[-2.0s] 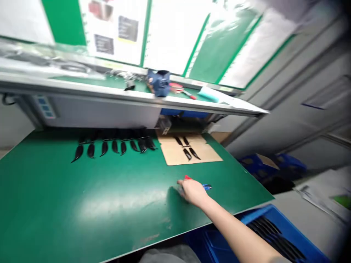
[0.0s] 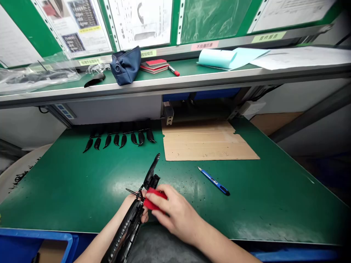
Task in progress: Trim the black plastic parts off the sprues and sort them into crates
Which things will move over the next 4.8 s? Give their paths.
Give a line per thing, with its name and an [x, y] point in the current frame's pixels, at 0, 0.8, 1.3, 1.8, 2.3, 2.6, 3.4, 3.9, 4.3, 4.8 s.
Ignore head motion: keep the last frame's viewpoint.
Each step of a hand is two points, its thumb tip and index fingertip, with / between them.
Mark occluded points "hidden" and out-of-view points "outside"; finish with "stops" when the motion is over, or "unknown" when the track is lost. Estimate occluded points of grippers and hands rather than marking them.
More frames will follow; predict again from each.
red and grey sanding pad: [155, 199] [175, 173] [162, 185] [172, 179] [174, 184] stops
black plastic sprue: [139, 196] [146, 183] [149, 181] [149, 184] [148, 200] [157, 185] [150, 180] [147, 174] [133, 176] [141, 174]
curved black plastic part: hidden hidden hidden hidden [160, 177] [166, 178] [177, 158] [160, 174] [153, 188] [166, 188]
left hand: [148, 189]/[147, 203] [154, 181]/[158, 187] [154, 180]/[154, 189] [156, 181]/[158, 190] [154, 185]/[152, 165] [164, 177]/[159, 173] [139, 169]/[137, 179] [144, 177]/[144, 183] [126, 170]/[124, 179] [134, 173]/[135, 181]
right hand: [157, 204]/[148, 190] [177, 170]/[169, 166] [161, 180]/[161, 182] [167, 177]/[162, 177] [175, 168]/[170, 164] [166, 180]/[164, 180] [169, 157]/[171, 155] [158, 177]/[157, 167] [153, 194]/[147, 177] [158, 170]/[157, 170]

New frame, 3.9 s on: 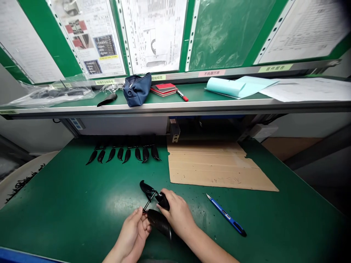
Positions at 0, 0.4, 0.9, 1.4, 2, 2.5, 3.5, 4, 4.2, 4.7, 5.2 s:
blue craft knife: [227, 216] [227, 216] [227, 216] [227, 216] [227, 216] [227, 216] [188, 229] [203, 213] [202, 213] [203, 216] [205, 219]
black plastic sprue: [149, 202] [134, 203] [144, 202] [138, 207] hidden hidden hidden hidden hidden hidden hidden
pair of curved black plastic parts: hidden hidden hidden hidden hidden [148, 220] [166, 249] [162, 261] [162, 262] [161, 257] [160, 243]
curved black plastic part: [163, 202] [154, 218] [169, 219] stops
left hand: [145, 205]/[145, 212] [127, 194]/[124, 204] [136, 198]/[136, 208] [146, 207]/[146, 203] unknown
right hand: [161, 204]/[160, 192] [154, 226]/[149, 204] [161, 196]/[161, 196] [156, 232]/[148, 218] [150, 202]/[153, 193] [147, 214]/[145, 206] [186, 230]/[180, 227] [170, 249]/[179, 234] [169, 247]/[178, 236] [182, 231]/[181, 244] [168, 246]/[171, 223]

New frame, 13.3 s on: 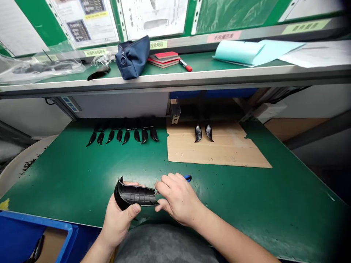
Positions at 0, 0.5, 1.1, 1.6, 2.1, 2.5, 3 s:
blue craft knife: [185, 179] [187, 185] [178, 196] [170, 206] [189, 188] hidden hidden
curved black plastic part: [136, 195] [140, 199] [145, 197] [146, 196] [152, 201] stops
left hand: [137, 202]/[133, 185] [143, 207]/[139, 188] [145, 201]/[141, 184] [140, 187]/[138, 172] [147, 193]/[138, 175] stops
right hand: [156, 210]/[160, 193] [155, 205]/[165, 204] [172, 208]/[171, 216] [158, 204]/[160, 204] [159, 201]/[164, 201] [159, 204]/[162, 203] [162, 203]/[161, 207]

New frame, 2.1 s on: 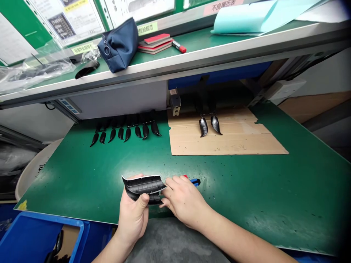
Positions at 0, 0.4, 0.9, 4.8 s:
left hand: [145, 192]/[136, 173] [144, 190]/[135, 171] [142, 191]/[134, 172] [55, 237]/[54, 237]
right hand: [161, 197]/[166, 197] [159, 202]/[163, 200] [161, 200]/[163, 204] unknown

